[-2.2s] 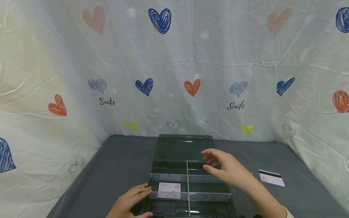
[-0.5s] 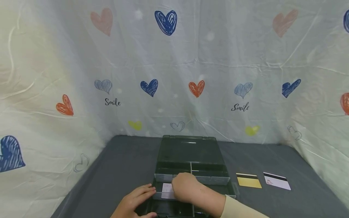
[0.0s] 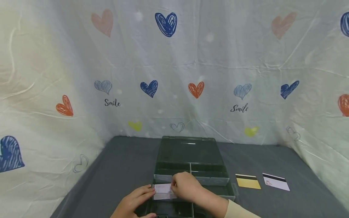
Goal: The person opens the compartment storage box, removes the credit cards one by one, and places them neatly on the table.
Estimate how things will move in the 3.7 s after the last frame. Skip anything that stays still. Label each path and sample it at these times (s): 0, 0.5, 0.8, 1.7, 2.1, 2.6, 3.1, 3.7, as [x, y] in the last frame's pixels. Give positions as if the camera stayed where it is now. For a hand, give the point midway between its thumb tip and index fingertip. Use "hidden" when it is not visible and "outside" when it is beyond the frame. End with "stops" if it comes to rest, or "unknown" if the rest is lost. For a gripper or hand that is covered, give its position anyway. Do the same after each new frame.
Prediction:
pale pink card with cartoon print: [165, 191] [164, 189] [159, 187] [162, 183] [168, 178] [178, 178] [191, 185] [210, 194]
right hand: [171, 189] [170, 185] [161, 182] [165, 180] [174, 172] [185, 172] [199, 179] [219, 187]

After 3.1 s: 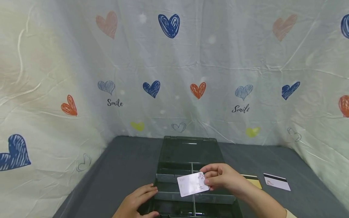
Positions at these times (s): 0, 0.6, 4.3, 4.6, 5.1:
pale pink card with cartoon print: [193, 184] [212, 193] [264, 215] stops
right hand: [200, 178] [220, 186] unknown

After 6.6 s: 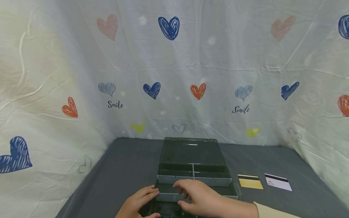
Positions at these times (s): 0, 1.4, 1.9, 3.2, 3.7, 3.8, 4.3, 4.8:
glossy black card: [169, 209] [166, 208] [167, 209] [164, 203] [170, 200] [172, 199] [182, 194] [195, 192]
right hand: [173, 197] [173, 212] [172, 208] [168, 197] [176, 190] [178, 190] [190, 184] [201, 183]

